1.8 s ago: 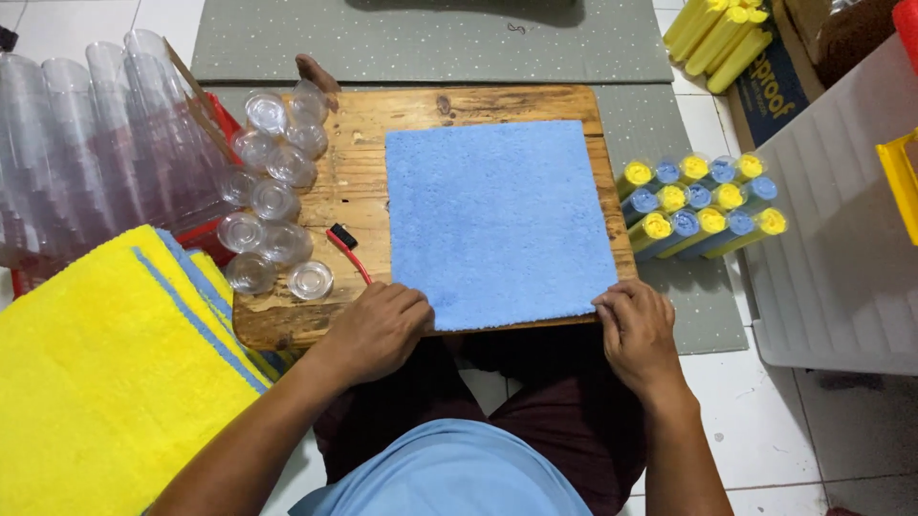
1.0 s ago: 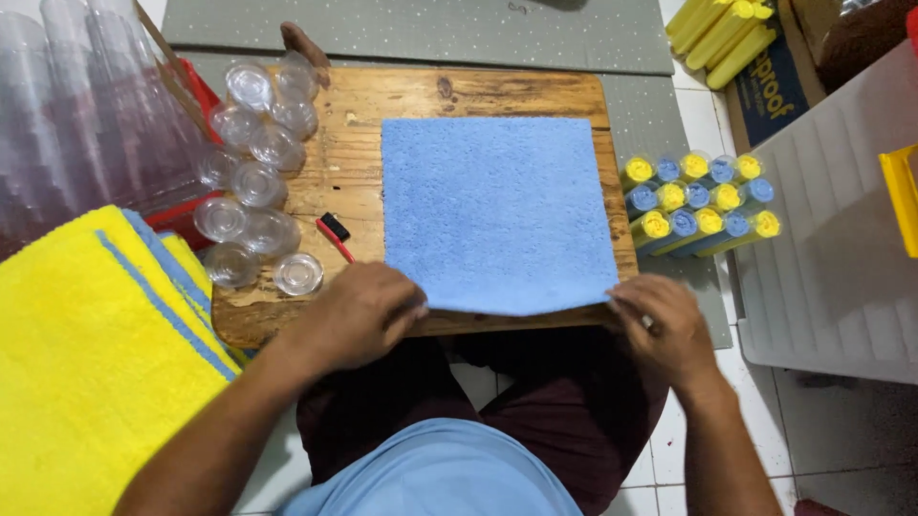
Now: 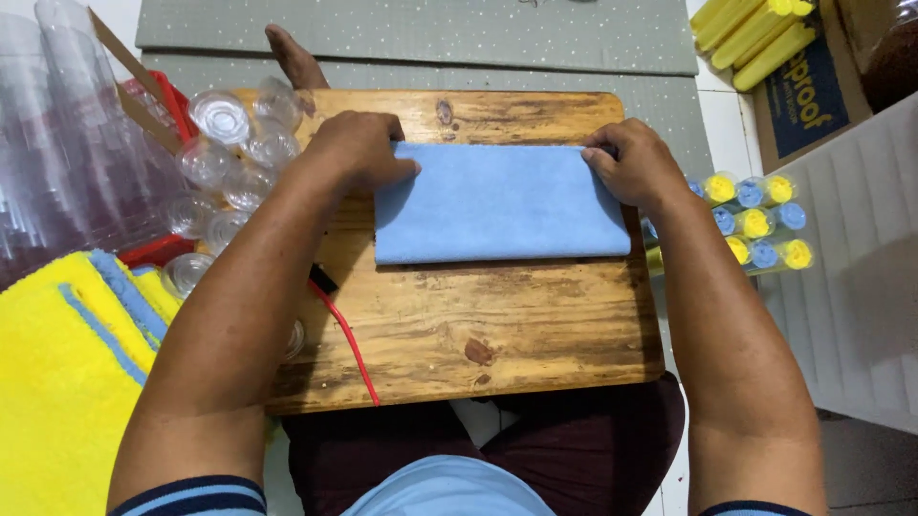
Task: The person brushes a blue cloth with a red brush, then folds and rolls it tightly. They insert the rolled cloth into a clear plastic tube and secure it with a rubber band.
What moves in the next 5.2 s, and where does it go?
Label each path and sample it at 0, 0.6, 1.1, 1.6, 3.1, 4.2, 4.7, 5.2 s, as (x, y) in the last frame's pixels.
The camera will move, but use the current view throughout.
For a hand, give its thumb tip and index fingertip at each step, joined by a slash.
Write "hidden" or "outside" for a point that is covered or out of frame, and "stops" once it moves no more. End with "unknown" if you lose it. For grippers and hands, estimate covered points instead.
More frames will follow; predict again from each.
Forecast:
blue microfiber cloth: (501, 204) (487, 175) (469, 234) (491, 248) (479, 226) (459, 206) (466, 231) (459, 224)
left hand: (410, 163)/(394, 146) (369, 108)/(364, 90) (465, 83)/(470, 68) (527, 122)/(525, 117) (469, 177)/(449, 137) (471, 323)/(448, 268) stops
right hand: (594, 156)/(591, 147) (633, 215)/(631, 211) (552, 316)/(548, 299) (564, 327)/(554, 305) (455, 308)/(465, 262) (456, 251)/(446, 223) (389, 169)/(398, 131) (374, 130)/(390, 90)

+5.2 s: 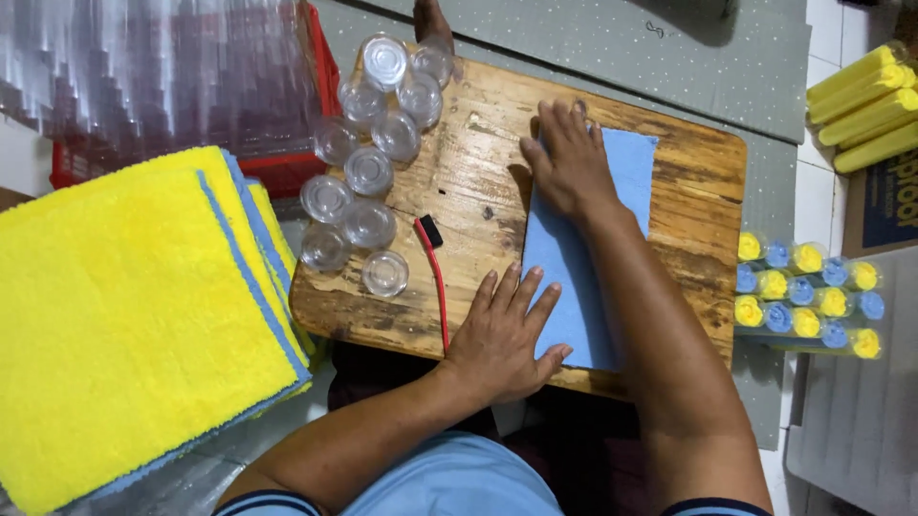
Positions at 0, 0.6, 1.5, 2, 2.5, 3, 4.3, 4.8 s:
blue microfiber cloth: (577, 252) (581, 251) (589, 257) (569, 284) (582, 278) (586, 247) (589, 233) (589, 231)
left hand: (568, 347)/(556, 285) (574, 369)/(558, 302) (534, 349)/(539, 334) (502, 402)/(506, 380) (525, 368)/(526, 352) (557, 243)/(545, 228) (559, 314)/(579, 258) (559, 296)/(562, 242)
right hand: (522, 142)/(542, 108) (594, 337)/(602, 300) (577, 386)/(592, 348) (592, 398)/(585, 376) (610, 386)/(610, 369) (631, 284)/(638, 297) (569, 290)/(586, 251) (571, 287)/(589, 251)

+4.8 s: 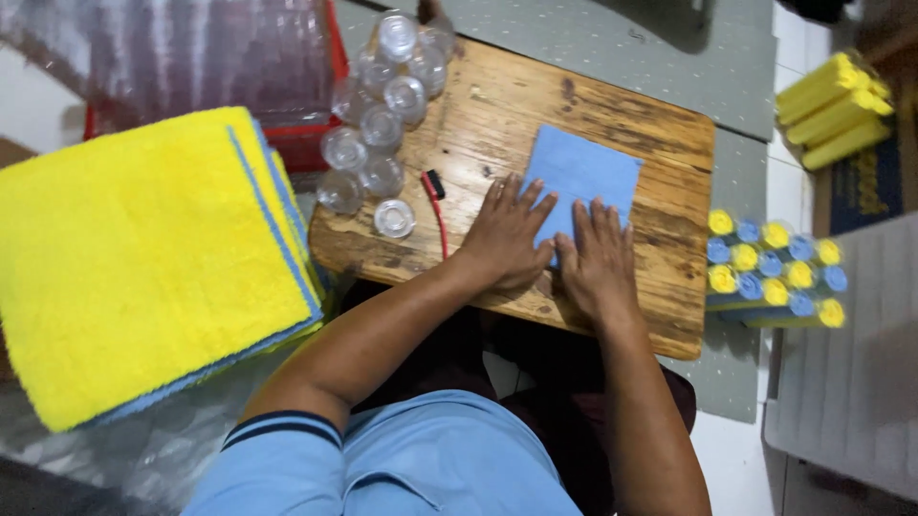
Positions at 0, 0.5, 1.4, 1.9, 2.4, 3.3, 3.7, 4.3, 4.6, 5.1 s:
blue microfiber cloth: (577, 192) (576, 189) (579, 186) (579, 186) (579, 186) (579, 186) (579, 186) (583, 225) (576, 227) (566, 246)
clear plastic tube: hidden hidden hidden hidden hidden (475, 196) (482, 172) (473, 192) stops
left hand: (547, 244)/(551, 197) (546, 244)/(548, 202) (306, 105)/(311, 109) outside outside (476, 260)/(473, 217) (525, 225)/(523, 215) (565, 253)/(561, 220) (555, 226)/(550, 223) (569, 191)/(611, 168)
right hand: (558, 236)/(577, 206) (556, 236)/(574, 205) (346, 109)/(338, 98) (157, 27)/outside (162, 1)/outside (494, 253)/(477, 220) (556, 233)/(557, 222) (607, 206)/(614, 185) (593, 190)/(606, 178) (605, 245)/(598, 230)

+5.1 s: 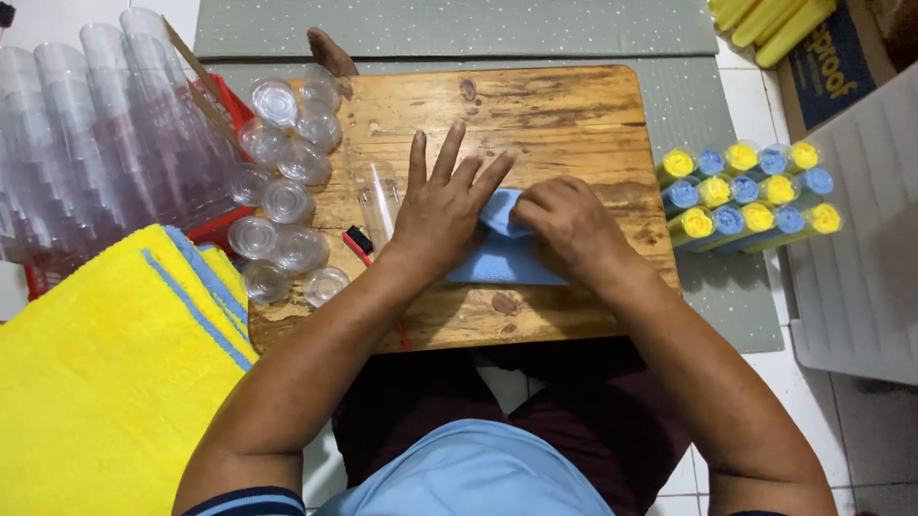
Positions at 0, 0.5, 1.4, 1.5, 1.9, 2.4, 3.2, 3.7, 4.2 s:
left hand: (478, 189)/(507, 155) (479, 271)/(467, 238) (478, 275)/(474, 245) (479, 279)/(477, 244) (483, 287)/(474, 244) (483, 267)/(475, 256) (470, 280)/(464, 251) (468, 298)/(458, 243) (453, 255)/(456, 257)
right hand: (536, 229)/(521, 219) (536, 281)/(533, 251) (519, 288)/(524, 246) (510, 268)/(517, 240) (513, 268)/(523, 217) (487, 226)/(477, 203) (496, 293)/(510, 234) (508, 288)/(508, 253) (515, 286)/(516, 256)

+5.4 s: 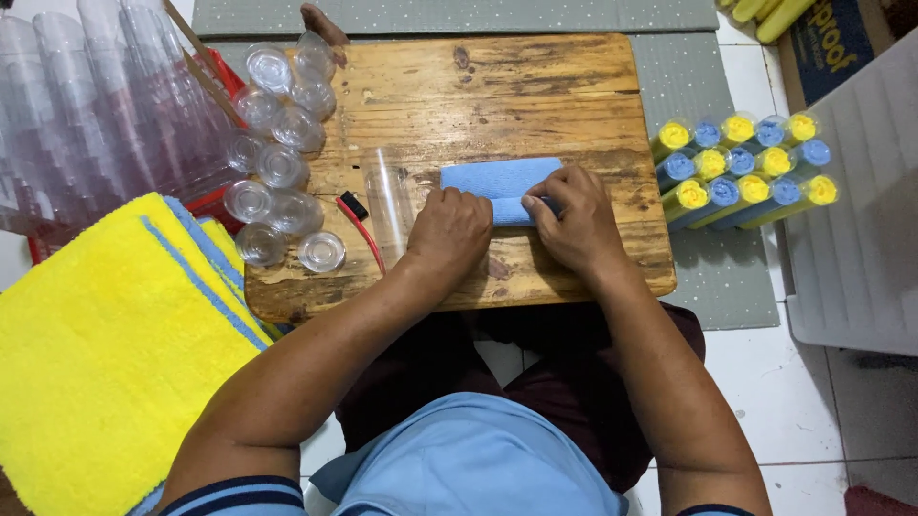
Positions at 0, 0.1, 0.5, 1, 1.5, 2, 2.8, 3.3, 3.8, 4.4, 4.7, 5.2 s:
blue microfiber cloth: (502, 192) (503, 189) (505, 180) (499, 173) (499, 174) (496, 173) (483, 180) (481, 178) (486, 171) stops
left hand: (470, 222)/(468, 220) (469, 220)/(467, 219) (468, 208)/(467, 206) (471, 210)/(467, 204) (467, 211)/(461, 199) (461, 201)/(463, 197) (469, 181)/(472, 178) (456, 184)/(460, 179) (474, 193)/(472, 175) (469, 180)/(468, 154) (470, 163)/(475, 147) (481, 149)/(464, 152)
right hand: (531, 206)/(531, 201) (531, 198)/(533, 195) (495, 226)/(490, 207) (493, 216)/(492, 195) (490, 214)/(492, 190) (491, 208)/(488, 186) (491, 186)/(495, 173) (490, 177)/(493, 167) (482, 193)/(486, 173) (485, 157)/(496, 157) (487, 153)/(487, 145) (486, 141)/(492, 149)

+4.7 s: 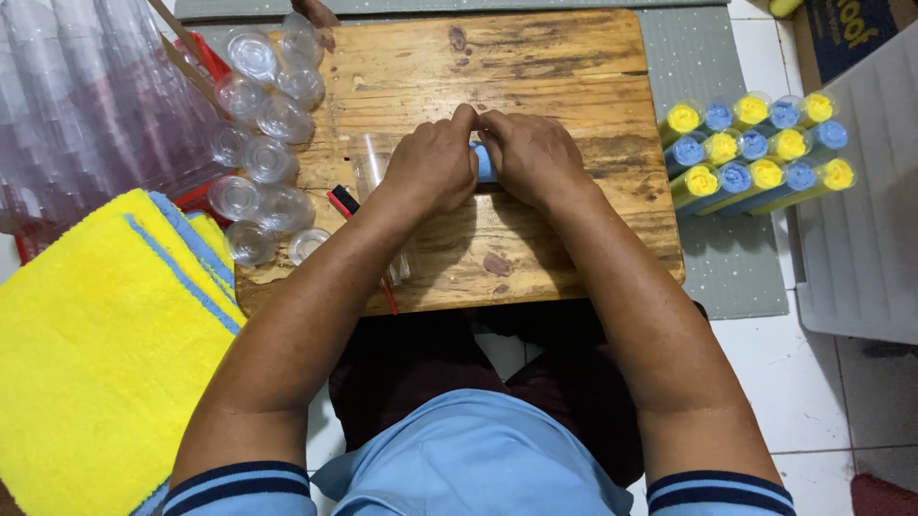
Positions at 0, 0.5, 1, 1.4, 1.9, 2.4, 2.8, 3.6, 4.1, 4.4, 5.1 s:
blue microfiber cloth: (483, 161) (487, 160) (484, 165) (490, 181) (481, 264) (530, 218) (563, 192) (557, 193) (562, 194) (549, 203) (539, 196)
clear plastic tube: (373, 175) (373, 175) (373, 175) (373, 175) (373, 175) (379, 205) (388, 212) (476, 84) (488, 91) (486, 98) (493, 44)
left hand: (468, 150)/(473, 133) (479, 135)/(462, 138) (469, 158)/(463, 146) (479, 204)/(481, 159) (463, 269)/(466, 249) (422, 191)/(384, 149) (420, 218)/(371, 147) (462, 76)/(449, 53) (470, 64)/(465, 54) (465, 81)/(461, 73) (509, 86)/(480, 62)
right hand: (486, 139)/(486, 131) (485, 127)/(492, 134) (489, 136)/(506, 141) (513, 158)/(524, 156) (478, 289)/(484, 235) (523, 193)/(522, 207) (584, 162)/(563, 177) (578, 168)/(556, 179) (575, 168)/(563, 173) (559, 187)/(553, 163) (537, 180)/(550, 142)

